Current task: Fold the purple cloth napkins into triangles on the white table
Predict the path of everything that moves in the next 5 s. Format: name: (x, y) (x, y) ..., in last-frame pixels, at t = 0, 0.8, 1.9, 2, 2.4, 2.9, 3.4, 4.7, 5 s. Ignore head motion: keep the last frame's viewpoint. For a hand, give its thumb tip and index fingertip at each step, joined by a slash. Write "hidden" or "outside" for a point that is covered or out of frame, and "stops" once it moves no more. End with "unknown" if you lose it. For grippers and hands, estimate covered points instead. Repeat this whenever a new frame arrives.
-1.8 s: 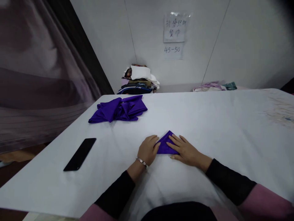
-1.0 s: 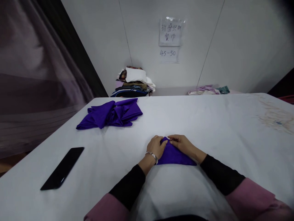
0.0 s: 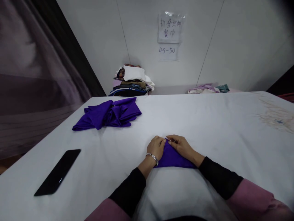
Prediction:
left hand: (165, 139)/(166, 145) (164, 139)/(165, 142) (175, 163)/(168, 144) stops
right hand: (169, 142)/(166, 138) (168, 177)/(165, 153) (204, 192)/(198, 166) (209, 192)/(203, 167) (201, 171)/(196, 162) (199, 165)/(195, 166) (198, 170)/(194, 165) (168, 145)/(166, 137) (166, 148)/(166, 146)

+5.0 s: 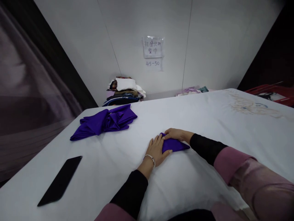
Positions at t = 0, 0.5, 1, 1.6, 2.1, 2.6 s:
purple cloth napkin: (172, 145) (180, 145) (183, 146) (176, 135) (167, 142) (169, 150)
left hand: (171, 150)/(165, 137) (158, 142)/(156, 137) (176, 158)/(170, 142) (163, 140)/(157, 130) (158, 135)/(162, 132) (158, 138)/(155, 135)
right hand: (163, 139)/(163, 138) (179, 139)/(179, 138) (179, 139)/(180, 138) (177, 132)/(176, 129) (169, 140)/(169, 135) (173, 148)/(170, 141)

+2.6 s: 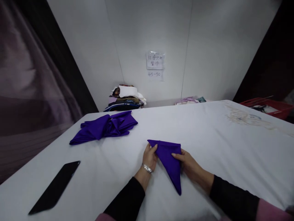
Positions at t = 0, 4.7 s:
purple cloth napkin: (169, 157) (241, 127)
left hand: (159, 144)/(156, 142) (168, 151)/(164, 146)
right hand: (173, 154)/(170, 148) (222, 179)/(214, 163)

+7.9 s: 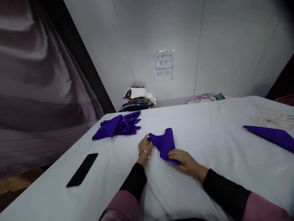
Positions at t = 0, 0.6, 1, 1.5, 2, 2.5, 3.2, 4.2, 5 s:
purple cloth napkin: (165, 144) (168, 150) (169, 153) (170, 158) (164, 131) (173, 148) (171, 146) (171, 121) (176, 151)
left hand: (151, 141)/(148, 135) (157, 145)/(156, 138) (157, 145)/(161, 146) (151, 139)/(152, 138) (117, 136)/(120, 134) (168, 156)/(175, 143) (144, 143)/(154, 139) (128, 128)/(136, 124) (131, 172)/(139, 167)
right hand: (174, 162)/(167, 158) (172, 162)/(166, 156) (171, 154)/(166, 148) (169, 141)/(169, 143) (201, 119)/(201, 121) (178, 157)/(178, 163) (200, 164)/(194, 164) (237, 132)/(228, 125) (242, 183)/(236, 183)

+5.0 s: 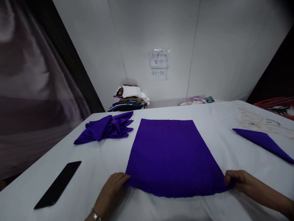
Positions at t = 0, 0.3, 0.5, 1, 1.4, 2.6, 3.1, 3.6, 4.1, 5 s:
purple cloth napkin: (172, 157) (174, 160) (176, 160) (181, 151) (184, 145) (181, 139) (163, 149) (166, 148) stops
left hand: (122, 183)/(132, 177) (128, 182)/(133, 177) (136, 179)/(142, 176) (152, 152)/(154, 151) (154, 135)/(156, 131) (145, 124)/(145, 126) (122, 166)/(121, 164) (126, 176)/(125, 165) (135, 179)/(135, 168) (135, 171)/(142, 161)

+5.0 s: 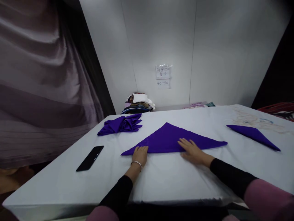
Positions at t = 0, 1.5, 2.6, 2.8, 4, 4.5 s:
purple cloth napkin: (169, 139) (173, 139) (167, 145) (167, 146) (168, 139) (168, 141)
left hand: (144, 152)/(149, 147) (160, 149)/(157, 142) (143, 149)/(139, 142) unknown
right hand: (183, 154)/(178, 142) (174, 151)/(170, 144) (164, 132)/(165, 127) (166, 129)/(167, 125) (195, 155)/(191, 144) (229, 149)/(231, 141)

